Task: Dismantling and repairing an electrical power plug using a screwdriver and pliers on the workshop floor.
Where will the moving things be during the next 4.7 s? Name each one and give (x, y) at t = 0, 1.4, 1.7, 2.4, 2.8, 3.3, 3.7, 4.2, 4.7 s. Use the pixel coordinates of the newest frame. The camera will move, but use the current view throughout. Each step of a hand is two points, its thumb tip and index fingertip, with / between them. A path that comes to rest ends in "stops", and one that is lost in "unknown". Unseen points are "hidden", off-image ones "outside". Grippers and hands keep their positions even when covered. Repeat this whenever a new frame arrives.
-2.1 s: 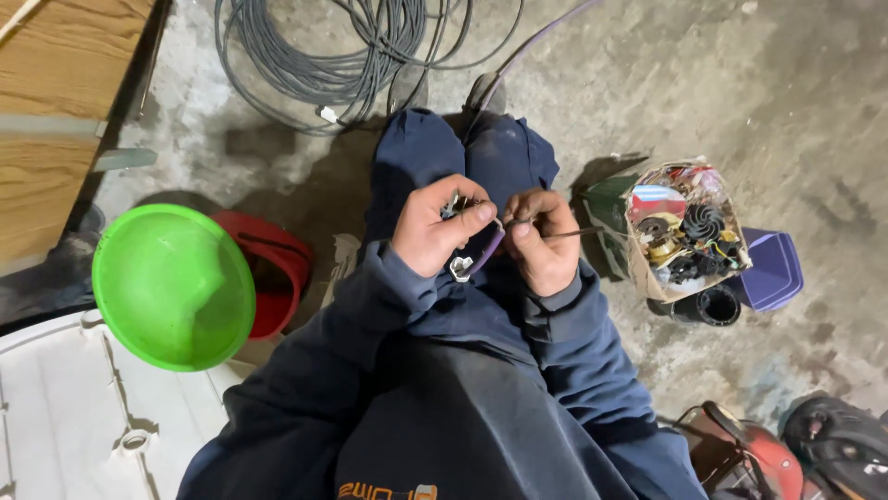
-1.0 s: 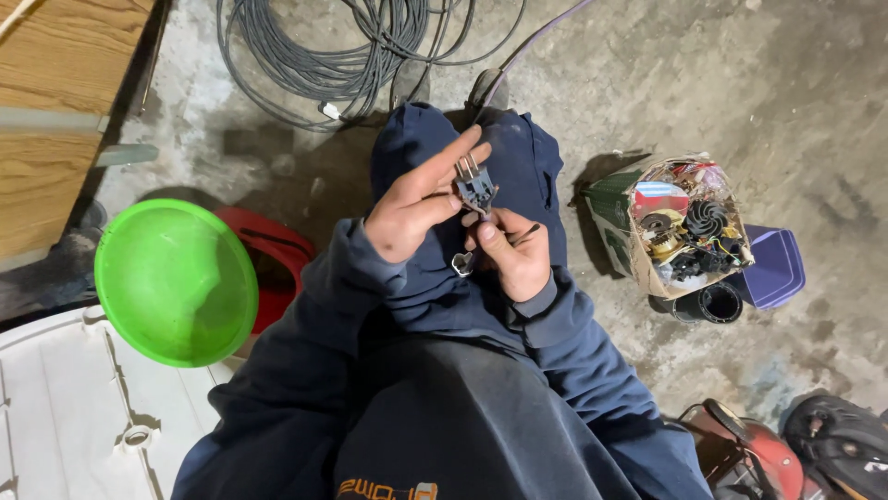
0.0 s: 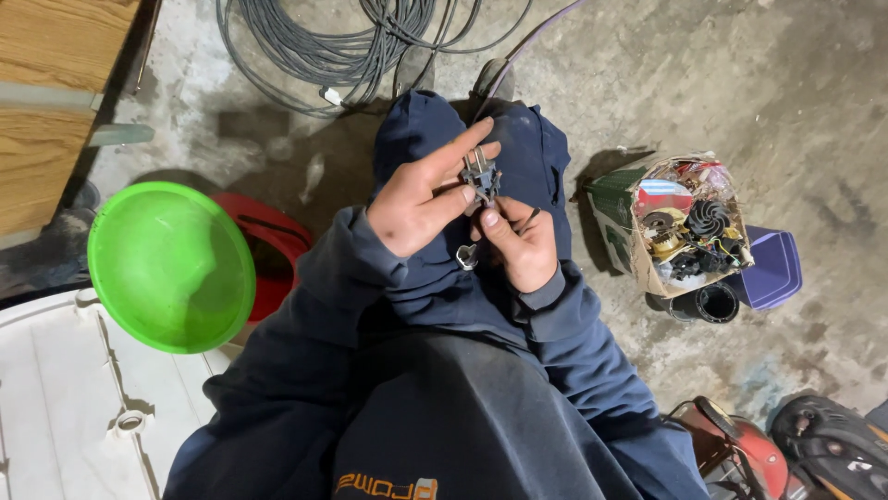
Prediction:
gray two-pin plug insert: (480, 176) (478, 178) (477, 178) (472, 181) (471, 179) (468, 178) (466, 181) (463, 181) (416, 161)
dark-handled screwdriver: (526, 224) (520, 211) (518, 212) (513, 215) (511, 212) (509, 212) (506, 214) (503, 213) (534, 203)
left hand: (468, 192)/(484, 124) (464, 187)/(485, 132) (463, 188)/(484, 133) (459, 196)/(477, 134) (455, 195)/(478, 137) (455, 196)/(475, 137) (456, 199)/(475, 140) (452, 195)/(474, 150) (412, 168)/(418, 135)

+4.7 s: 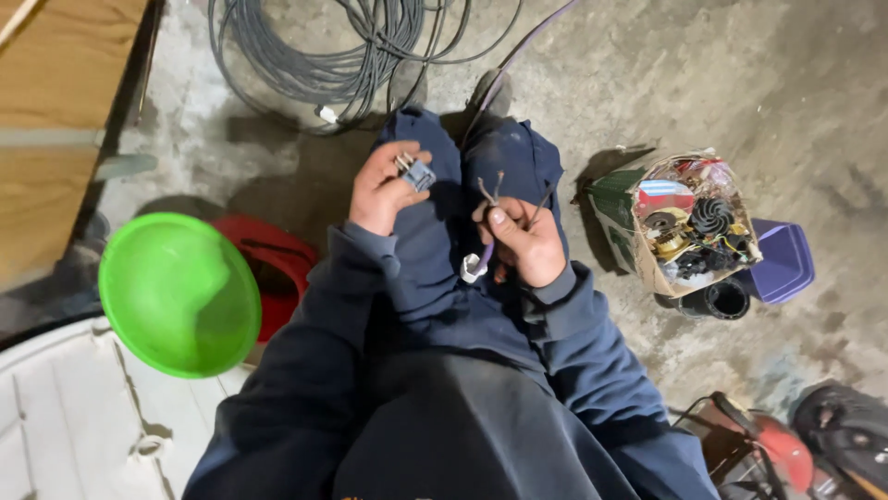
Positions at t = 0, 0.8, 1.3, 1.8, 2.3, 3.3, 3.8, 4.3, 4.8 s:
gray two-pin plug insert: (416, 174) (465, 88) (469, 90) (520, 90) stops
purple power cable: (487, 253) (484, 214) (423, 258) (426, 286) (524, 147) (809, 93) stops
dark-handled screwdriver: (536, 211) (534, 149) (487, 146) (497, 202) (597, 317) (662, 338) (733, 362) (810, 389) outside
left hand: (415, 179)/(420, 146) (450, 110)/(467, 95) (451, 116)/(464, 94) (447, 238)/(455, 251) (452, 288)/(451, 279) (719, 256)/(724, 243) (870, 139)/(863, 124) outside (855, 341)/(866, 322)
right hand: (494, 211)/(479, 220) (534, 87)/(521, 98) (466, 137)/(458, 146) (482, 207)/(481, 208) (586, 320)/(591, 315) (675, 337)/(659, 329) (648, 352)/(659, 345) (727, 405)/(714, 394) (883, 419)/outside

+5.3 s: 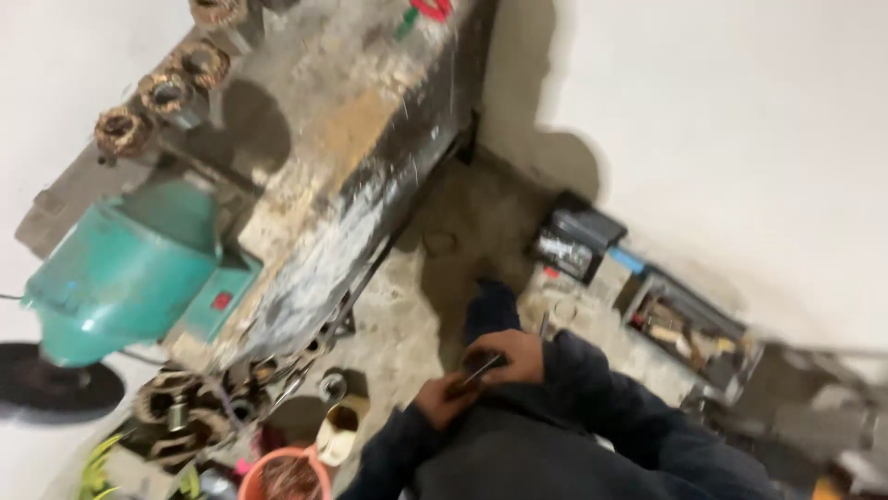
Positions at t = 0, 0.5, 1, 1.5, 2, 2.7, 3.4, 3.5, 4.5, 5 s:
purple power cable: (353, 350) (353, 350) (353, 350) (353, 350) (353, 350) (353, 350) (353, 350) (353, 350) (353, 350) outside
dark-handled screwdriver: (476, 374) outside outside outside outside outside outside outside outside outside
red and black cutting pliers: hidden (519, 201) (467, 224) (345, 306) (355, 444) outside outside outside outside outside
left hand: (466, 405)/(468, 391) outside outside outside outside outside outside outside outside outside
right hand: (486, 373)/(469, 351) (516, 221)/(536, 202) (469, 225)/(473, 223) (354, 317)/(362, 320) (320, 495)/(320, 478) outside outside outside outside outside

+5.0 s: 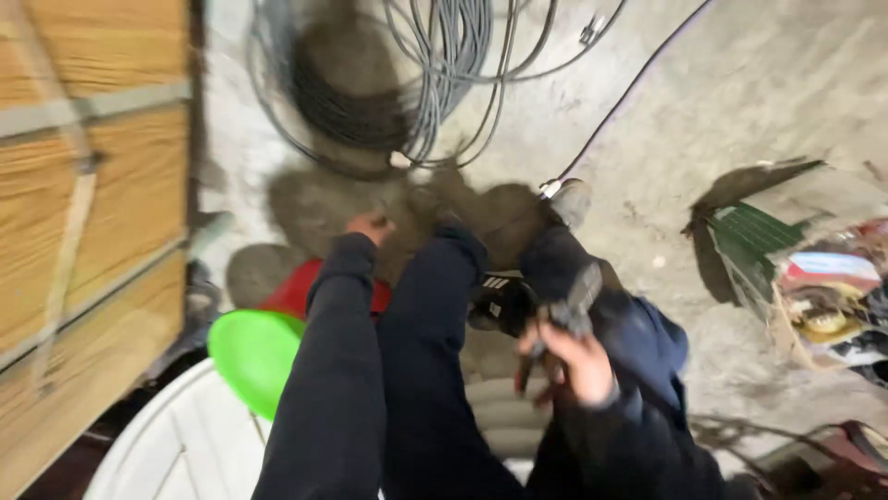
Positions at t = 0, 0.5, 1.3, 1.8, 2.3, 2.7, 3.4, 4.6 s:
purple power cable: (597, 132) (486, 312) (489, 458) (549, 405) (590, 368) (514, 476) (571, 496) outside
dark-handled screwdriver: (379, 215) (390, 297) (160, 250) outside outside hidden hidden hidden
red and black cutting pliers: (566, 317) (573, 428) (565, 458) (620, 389) (659, 340) (586, 462) outside outside
left hand: (390, 224)/(384, 224) (402, 306)/(408, 306) (179, 284)/(162, 270) outside outside outside/(520, 460) (569, 485)/(584, 484) outside
right hand: (549, 328)/(538, 320) (561, 427)/(544, 411) (536, 453)/(529, 439) unknown

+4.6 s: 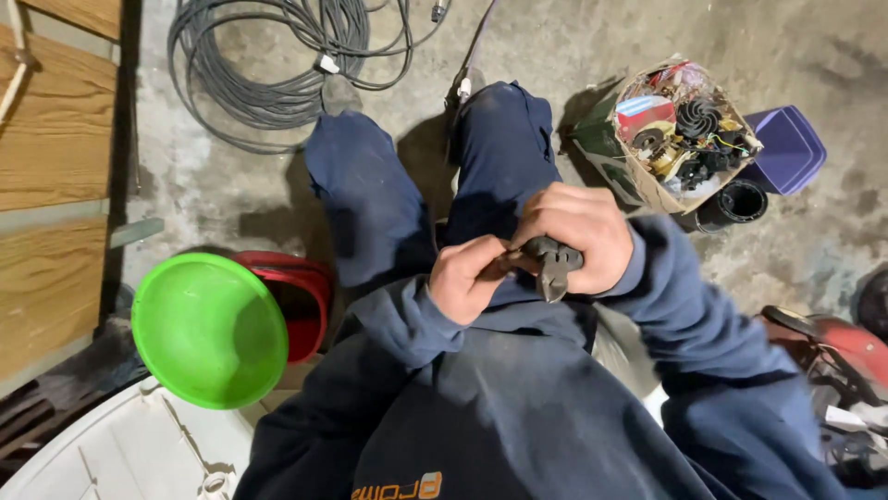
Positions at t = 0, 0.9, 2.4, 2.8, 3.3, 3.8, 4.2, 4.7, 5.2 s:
purple power cable: (497, 258) (486, 254) (482, 267) (478, 268) (479, 272) (485, 277) (495, 276) (474, 239) (468, 216)
red and black cutting pliers: (552, 264) (571, 273) (535, 251) (531, 251) (530, 247) (535, 253) (534, 254) (519, 223) (506, 204)
left hand: (503, 257)/(506, 248) (503, 252)/(509, 251) (503, 259)/(500, 250) (501, 261)/(500, 249) (504, 259)/(501, 241) (507, 268)/(510, 251) (534, 271)/(528, 230) (502, 225)/(505, 210) (486, 204)/(489, 196)
right hand: (522, 259)/(525, 244) (567, 296)/(557, 265) (553, 272)/(540, 234) (545, 266)/(537, 224) (547, 262)/(536, 220) (546, 254)/(547, 219) (542, 250)/(548, 221) (548, 241)/(541, 201) (524, 213)/(531, 190)

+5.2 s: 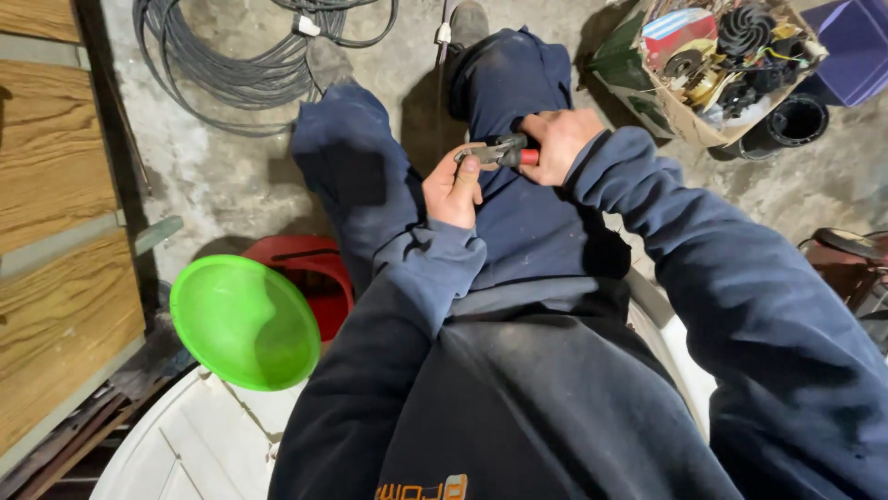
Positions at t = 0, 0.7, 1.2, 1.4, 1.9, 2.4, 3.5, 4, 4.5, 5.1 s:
purple power cable: (457, 169) (466, 173) (482, 172) (482, 172) (477, 168) (480, 173) (484, 192) (490, 199) (497, 195) (504, 229)
red and black cutting pliers: (502, 153) (512, 153) (523, 157) (523, 157) (530, 153) (582, 133) (531, 189) (563, 169) (599, 166) (586, 209)
left hand: (473, 157)/(481, 146) (483, 166)/(492, 169) (490, 170)/(508, 171) (490, 173)/(504, 174) (486, 167)/(498, 166) (493, 173)/(482, 168) (478, 191)/(488, 177) (471, 193)/(470, 181) (511, 196)/(521, 202) (519, 230)/(534, 243)
right hand: (520, 163)/(531, 137) (539, 176)/(544, 141) (553, 167)/(531, 124) (554, 164)/(535, 124) (540, 162)/(548, 140) (562, 160)/(574, 112) (493, 197)/(503, 185) (520, 187)/(529, 168) (557, 193)/(560, 170) (580, 222)/(558, 178)

